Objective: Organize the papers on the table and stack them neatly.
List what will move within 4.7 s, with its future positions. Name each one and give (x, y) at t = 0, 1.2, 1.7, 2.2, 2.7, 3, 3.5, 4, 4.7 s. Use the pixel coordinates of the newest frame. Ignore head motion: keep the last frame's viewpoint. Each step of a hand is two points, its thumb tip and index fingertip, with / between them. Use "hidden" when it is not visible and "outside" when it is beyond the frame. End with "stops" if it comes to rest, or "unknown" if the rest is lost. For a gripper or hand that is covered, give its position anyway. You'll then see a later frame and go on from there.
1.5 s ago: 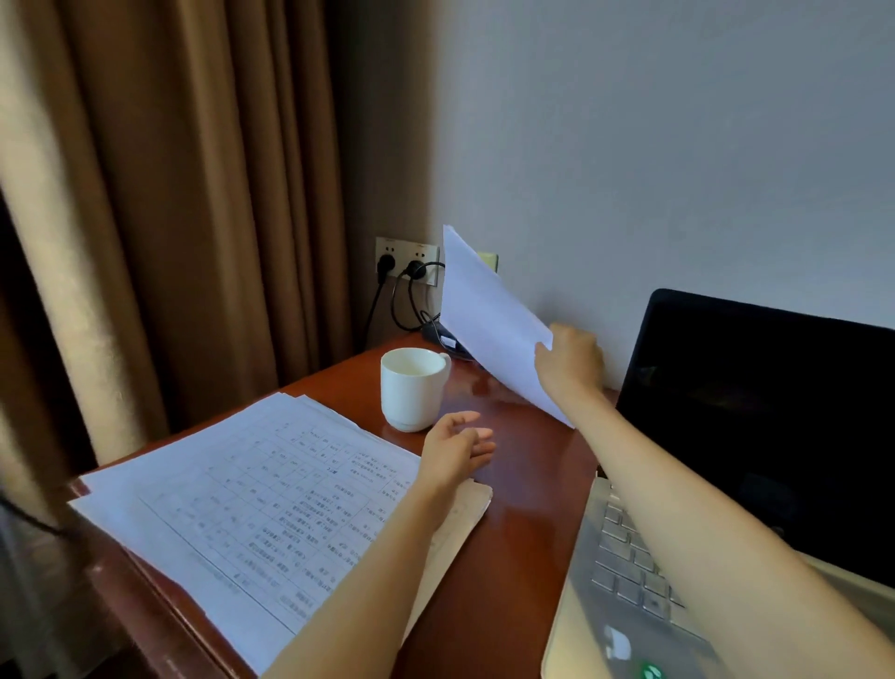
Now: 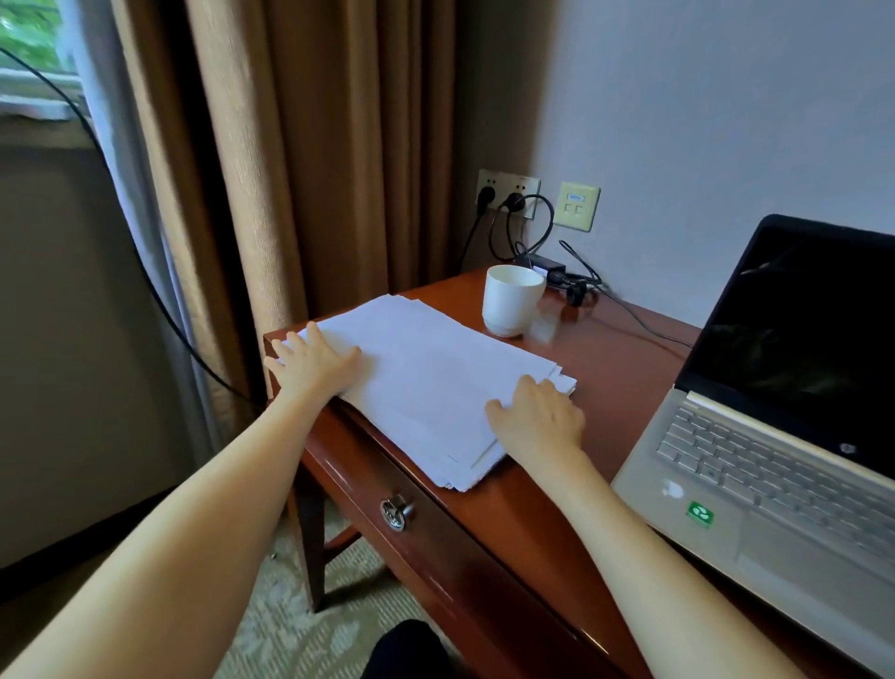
thick stack of white papers: (427, 389) (445, 396) (494, 289) (500, 299) (502, 313) (517, 266) (507, 268) (522, 274) (521, 271)
left hand: (351, 345)/(307, 328) (346, 341)/(318, 358) (373, 274)/(371, 269) (393, 247)/(383, 232) (408, 300)/(390, 290) (404, 280)/(405, 280) (441, 236)/(433, 215) (478, 258)/(450, 234) (456, 241)/(441, 229)
right hand: (498, 388)/(515, 399) (538, 402)/(542, 389) (598, 325)/(611, 298) (599, 300)/(613, 285) (600, 296)/(609, 290) (601, 297)/(595, 294) (584, 309)/(587, 287) (638, 277)/(607, 274) (587, 257)/(590, 242)

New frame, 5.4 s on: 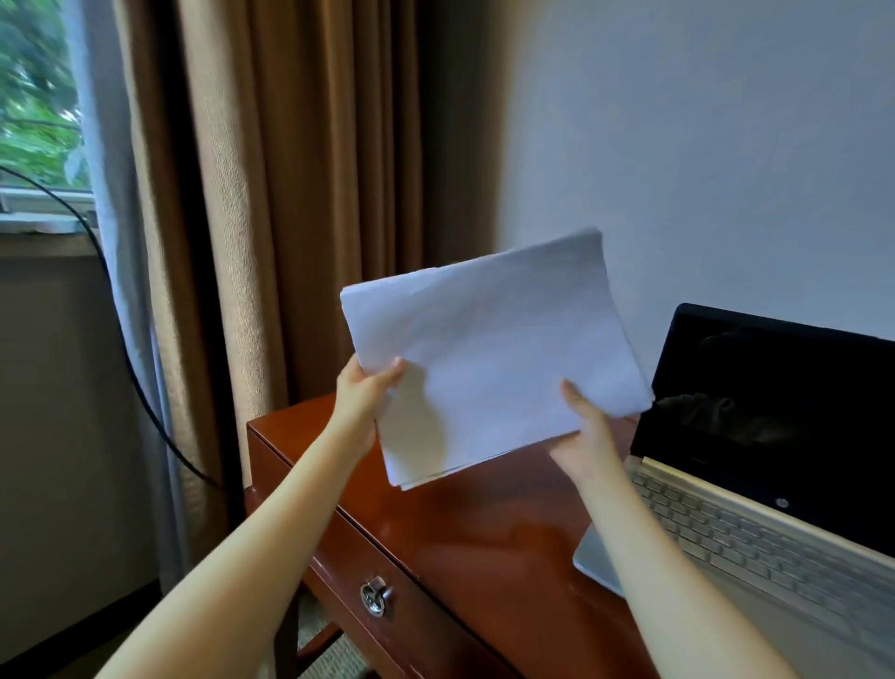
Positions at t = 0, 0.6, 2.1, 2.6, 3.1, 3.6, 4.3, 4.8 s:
thick stack of white papers: (496, 357) (481, 397) (467, 345) (480, 348) (477, 349) (476, 351) (428, 352) (424, 432)
left hand: (400, 358)/(392, 344) (391, 342)/(379, 327) (404, 302)/(395, 291) (440, 251)/(404, 238) (430, 299)/(428, 284) (438, 363)/(428, 351) (404, 377)/(387, 379) (411, 440)/(400, 449)
right hand: (551, 381)/(549, 368) (572, 360)/(584, 345) (545, 388)/(540, 373) (533, 284)/(555, 272) (534, 315)/(538, 302) (517, 382)/(518, 367) (523, 398)/(522, 393) (486, 441)/(495, 439)

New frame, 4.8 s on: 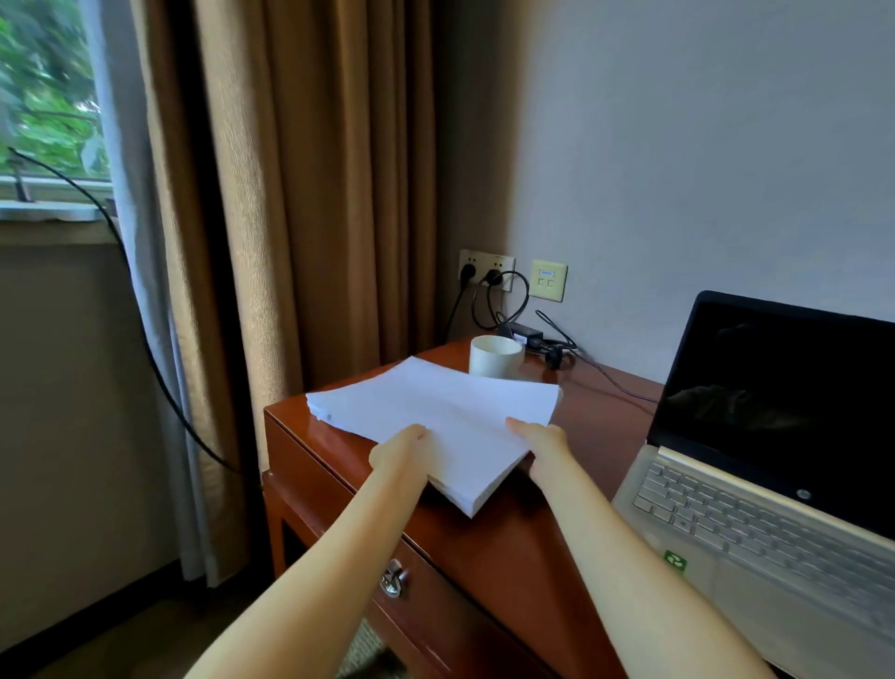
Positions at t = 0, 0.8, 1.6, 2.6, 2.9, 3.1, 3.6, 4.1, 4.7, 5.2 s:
thick stack of white papers: (441, 417) (437, 432) (430, 437) (430, 437) (430, 437) (430, 437) hidden hidden hidden hidden
left hand: (426, 426)/(415, 435) (423, 437)/(376, 407) (487, 437)/(494, 384) (786, 510)/(764, 449) (878, 589)/(862, 514) outside outside outside outside outside
right hand: (501, 428)/(509, 426) (510, 452)/(559, 427) (567, 451)/(585, 417) (848, 553)/outside outside outside outside unknown

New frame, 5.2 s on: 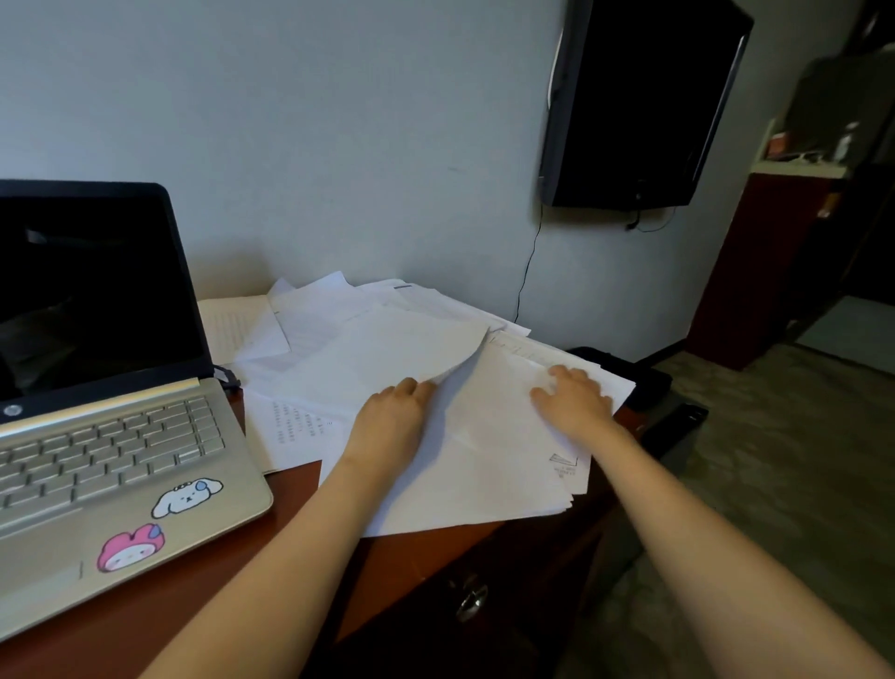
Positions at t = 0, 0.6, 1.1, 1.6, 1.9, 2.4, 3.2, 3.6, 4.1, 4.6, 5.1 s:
thin bunch of white papers: (392, 367) (416, 392) (391, 392) (374, 388) (376, 374) (404, 384) (411, 394) (424, 409) (420, 399) (450, 334) (447, 305)
left hand: (427, 446)/(420, 421) (389, 405)/(411, 385) (448, 445)/(466, 397) (392, 403)/(403, 376) (376, 397)/(382, 371) (380, 392)/(380, 409) (433, 409)/(436, 421) (471, 455)/(470, 462) (416, 428)/(447, 393) (360, 347)/(362, 363) (312, 302)/(307, 285)
right hand: (535, 388)/(550, 371) (530, 426)/(528, 418) (486, 410)/(484, 412) (535, 447)/(543, 403) (544, 453)/(539, 404) (555, 397)/(535, 384) (550, 426)/(555, 419) (508, 402)/(527, 426) (511, 391)/(515, 387) (524, 380)/(540, 373) (563, 342)/(568, 327)

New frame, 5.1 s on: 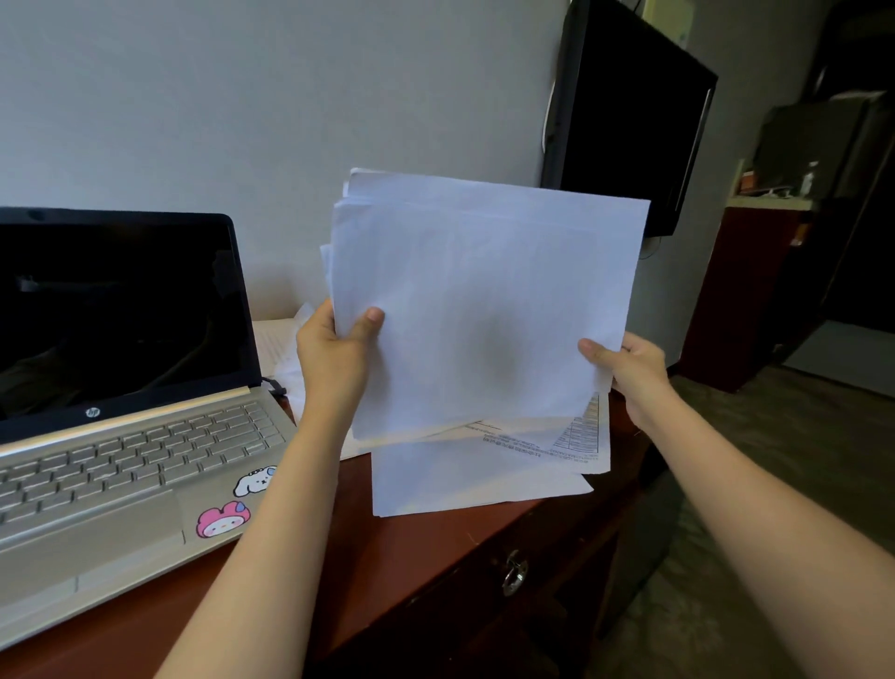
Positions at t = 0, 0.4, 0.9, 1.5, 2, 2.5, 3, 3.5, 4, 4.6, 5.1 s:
thin bunch of white papers: (482, 311) (476, 342) (466, 350) (460, 357) (470, 391) (480, 424) (474, 344) (473, 347) (468, 377) (467, 333) (463, 350)
left hand: (373, 307)/(370, 293) (389, 361)/(374, 332) (389, 323)/(355, 306) (334, 339)/(340, 347) (364, 367)/(362, 334) (373, 410)/(351, 415) (370, 319)/(356, 305) (372, 335)/(366, 320) (378, 350)/(367, 340) (357, 322)/(345, 316) (368, 354)/(359, 344)
right hand: (580, 343)/(583, 331) (577, 359)/(577, 343) (559, 344)/(564, 335) (580, 328)/(565, 344) (569, 361)/(555, 360) (561, 408)/(580, 402) (579, 316)/(584, 320) (563, 354)/(562, 345) (558, 361)/(560, 354) (563, 339)/(560, 336) (557, 363)/(554, 355)

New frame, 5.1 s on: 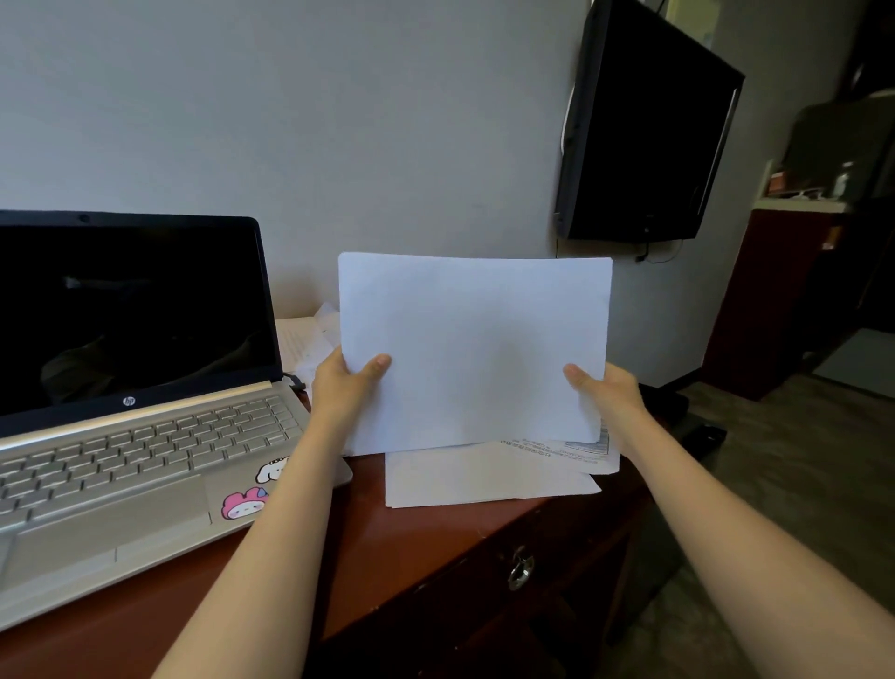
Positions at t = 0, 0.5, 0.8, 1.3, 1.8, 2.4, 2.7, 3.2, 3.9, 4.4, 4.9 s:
thin bunch of white papers: (475, 350) (406, 329) (272, 295) outside hidden hidden hidden hidden hidden hidden hidden
left hand: (384, 352)/(376, 343) (298, 328)/(293, 320) (150, 303)/(143, 292) outside unknown
right hand: (568, 364)/(566, 357) (509, 337)/(506, 330) (410, 321)/(412, 315) (234, 317)/(234, 312) outside outside outside outside outside outside (161, 419)/(171, 366)

